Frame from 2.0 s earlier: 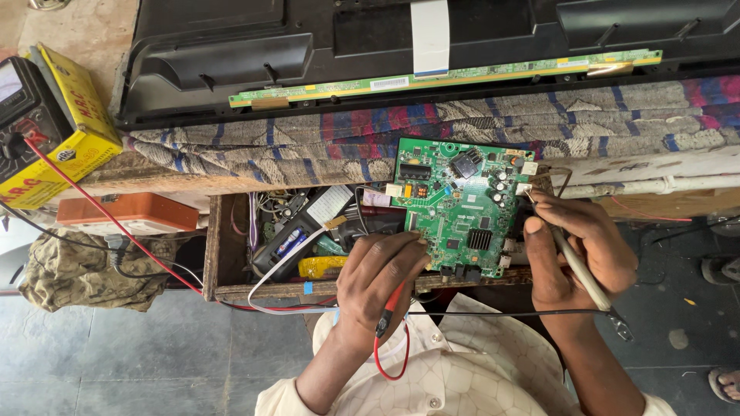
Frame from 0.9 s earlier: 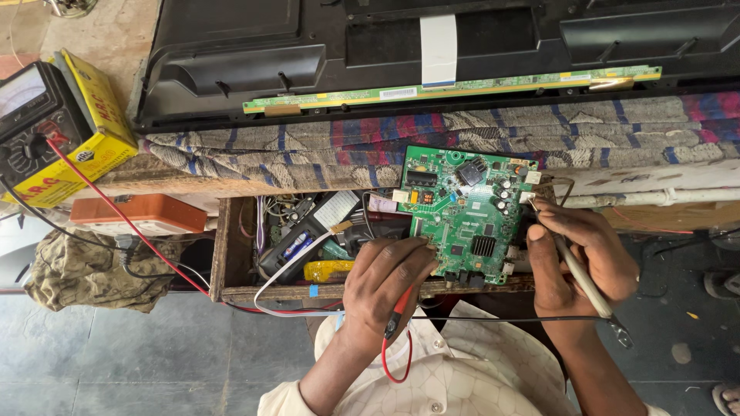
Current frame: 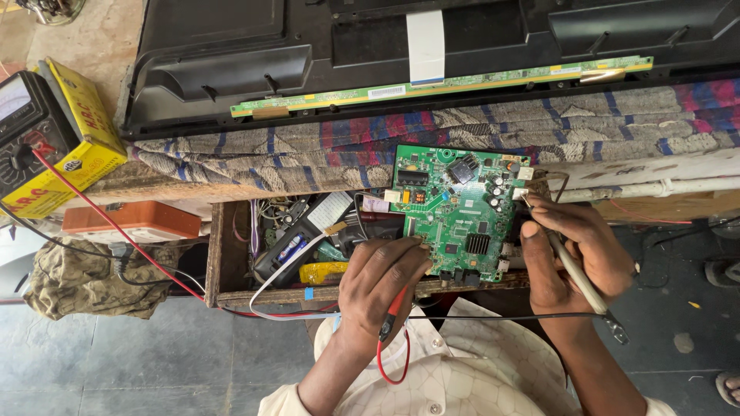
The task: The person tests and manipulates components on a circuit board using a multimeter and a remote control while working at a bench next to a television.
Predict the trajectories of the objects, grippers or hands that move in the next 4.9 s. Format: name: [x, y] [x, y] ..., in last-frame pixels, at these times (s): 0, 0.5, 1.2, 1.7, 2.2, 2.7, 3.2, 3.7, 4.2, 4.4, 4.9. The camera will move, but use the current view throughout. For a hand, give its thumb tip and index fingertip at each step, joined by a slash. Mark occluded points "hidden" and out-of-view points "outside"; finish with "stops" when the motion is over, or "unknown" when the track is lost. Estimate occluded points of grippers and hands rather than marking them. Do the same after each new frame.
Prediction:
left hand: [426, 263]/[423, 250] [426, 263]/[423, 249] [425, 262]/[424, 250] [426, 264]/[425, 249] [428, 263]/[425, 250] [429, 261]/[426, 247] [419, 256]/[418, 249] [417, 285]/[424, 263] [416, 273]/[418, 252] [420, 263]/[420, 252] [424, 265]/[420, 252]
right hand: [530, 224]/[538, 219] [528, 225]/[537, 215] [530, 224]/[538, 214] [530, 223]/[539, 216] [530, 222]/[538, 213] [530, 222]/[538, 216] [526, 217]/[537, 207] [491, 179]/[500, 169] [528, 223]/[539, 216] [533, 229]/[542, 215] [526, 224]/[536, 214]

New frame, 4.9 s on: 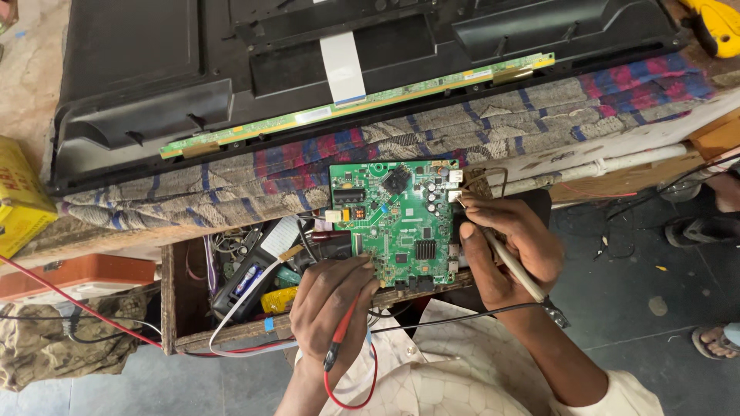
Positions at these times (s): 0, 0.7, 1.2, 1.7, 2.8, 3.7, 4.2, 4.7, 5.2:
red multimeter probe: [343, 325] [411, 340] [443, 327] [429, 347] [585, 222] [521, 220] [506, 219] [498, 218] [492, 217]
grey multimeter probe with black lead: [511, 263] [516, 268] [521, 320] [457, 343] [432, 334] [450, 323] stops
left hand: [377, 278]/[369, 267] [446, 286]/[441, 276] [455, 294]/[447, 268] [443, 299]/[425, 271] [452, 282]/[457, 242] [448, 281]/[461, 228] stops
right hand: [466, 224]/[473, 212] [473, 230]/[479, 218] [469, 289]/[494, 266] [444, 321]/[450, 305] [557, 202]/[559, 180] [483, 210]/[484, 186] [471, 215]/[491, 198] [467, 205]/[475, 191] [466, 206]/[486, 197]

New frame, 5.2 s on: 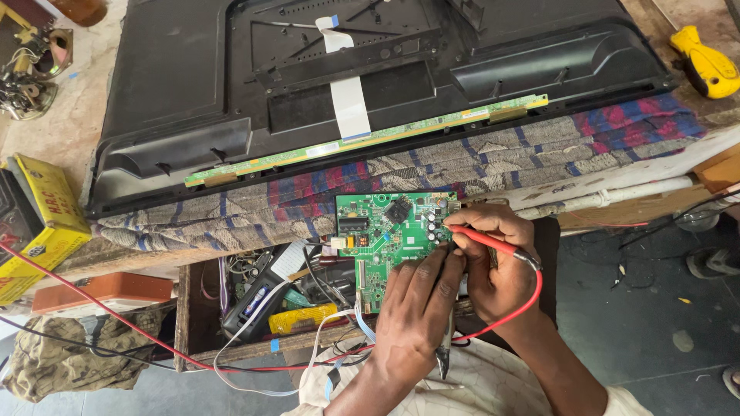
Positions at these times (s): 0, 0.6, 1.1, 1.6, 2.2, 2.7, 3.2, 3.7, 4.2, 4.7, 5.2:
red multimeter probe: [488, 242] [493, 229] [475, 212] [488, 235] [492, 235] [490, 235] [489, 235] [496, 234] [492, 211] [500, 236] [489, 232]
left hand: [447, 297]/[455, 247] [448, 310]/[448, 267] [445, 295]/[448, 262] [447, 296]/[448, 254] [441, 290]/[447, 242] [439, 293]/[447, 243] [439, 293]/[447, 243] [445, 296]/[452, 250] [451, 300]/[441, 264] [448, 297]/[451, 253] [439, 287]/[444, 241]
right hand: [464, 231]/[481, 223] [451, 222]/[448, 217] [435, 197]/[438, 197] [458, 225]/[482, 221] [459, 235]/[480, 221] [457, 235]/[473, 223] [455, 235]/[471, 223] [465, 232]/[479, 223] [478, 217]/[472, 211] [466, 232]/[488, 226] [459, 229]/[477, 217]

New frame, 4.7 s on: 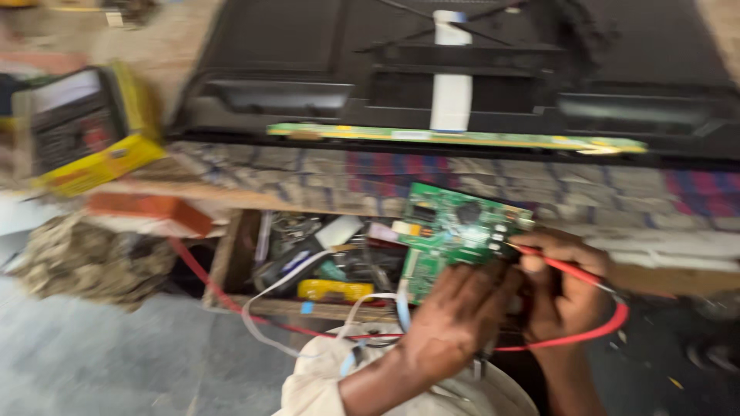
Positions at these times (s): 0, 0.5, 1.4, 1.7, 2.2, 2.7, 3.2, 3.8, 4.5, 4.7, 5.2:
red multimeter probe: [563, 267] [554, 260] [554, 260] [559, 260] [551, 246] [563, 258] [557, 263] [554, 261] [585, 276] [575, 318] [623, 327]
grey multimeter probe with black lead: hidden [484, 340] [484, 342] hidden hidden hidden [482, 346] [481, 345] [490, 348] [449, 340] [355, 321]
left hand: [494, 313]/[511, 272] [490, 301]/[510, 258] [492, 302]/[513, 259] [504, 306]/[516, 269] [508, 309]/[506, 278] [494, 310]/[508, 271] [491, 302]/[509, 261] [491, 305]/[510, 264] [500, 314]/[517, 268] [488, 334]/[507, 289] [387, 298]/[381, 286]
right hand: [529, 255]/[551, 254] [523, 251]/[546, 243] [524, 251]/[546, 244] [527, 248]/[528, 245] [531, 244]/[530, 245] [530, 248]/[537, 256] [524, 253]/[550, 249] [522, 252]/[544, 249] [563, 277]/[570, 273] [565, 298]/[574, 283] [604, 310]/[605, 282]

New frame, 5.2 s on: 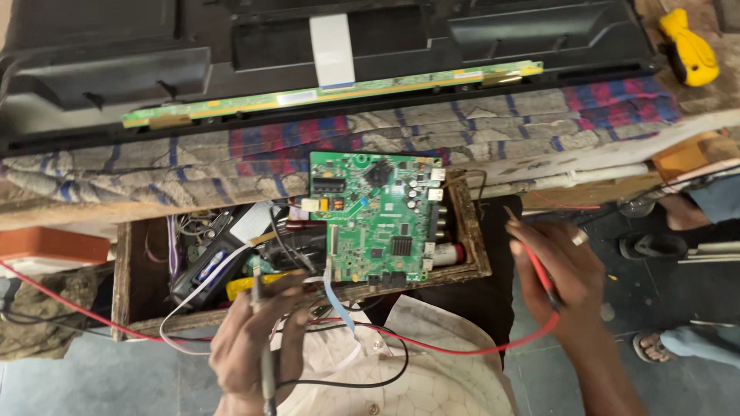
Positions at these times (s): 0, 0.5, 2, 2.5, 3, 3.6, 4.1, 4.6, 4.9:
grey multimeter probe with black lead: [262, 341] [222, 355] [201, 301] [167, 310] [172, 317] [184, 314] [187, 314] [178, 319] [176, 319]
black remote control: hidden hidden [459, 220] hidden hidden [292, 377] [304, 372] [295, 389] [285, 406]
left hand: [298, 302]/[285, 292] [246, 313]/[232, 299] [207, 278]/[199, 263] [165, 296]/[168, 273] [171, 308]/[181, 283] [196, 300]/[182, 269] [197, 302]/[182, 271] [192, 308]/[184, 277] [189, 306]/[186, 281]
right hand: [519, 249]/[515, 224] [437, 249]/[443, 227] [476, 230]/[475, 215] unknown

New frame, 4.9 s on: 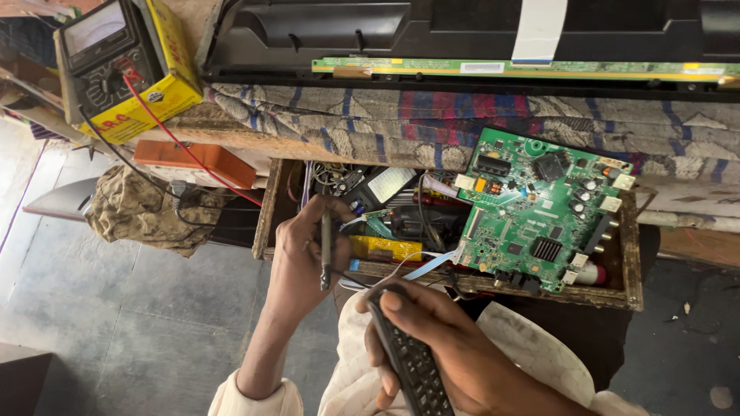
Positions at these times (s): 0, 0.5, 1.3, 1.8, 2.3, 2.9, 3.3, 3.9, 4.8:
grey multimeter probe with black lead: [326, 245] [330, 245] [330, 246] [316, 258] [332, 263] [291, 241] [301, 243] [300, 252] [306, 247]
small green sensor board with ribbon cable: hidden hidden hidden [351, 221] [361, 224] [302, 206] [313, 204] [324, 208] [325, 209]
left hand: [338, 238]/[342, 215] [340, 229]/[344, 214] [347, 222]/[347, 215] [330, 236]/[327, 225] [338, 245]/[340, 229] [296, 221]/[299, 208] [297, 236]/[302, 212] [291, 244]/[303, 221] [313, 226]/[313, 213]
right hand: [394, 297]/[367, 313] [391, 312]/[377, 320] [404, 307]/[377, 318] [398, 306]/[379, 318] [398, 308]/[377, 316] [401, 308]/[376, 316] [403, 308]/[377, 316] [400, 308]/[375, 318] [391, 313]/[369, 321]

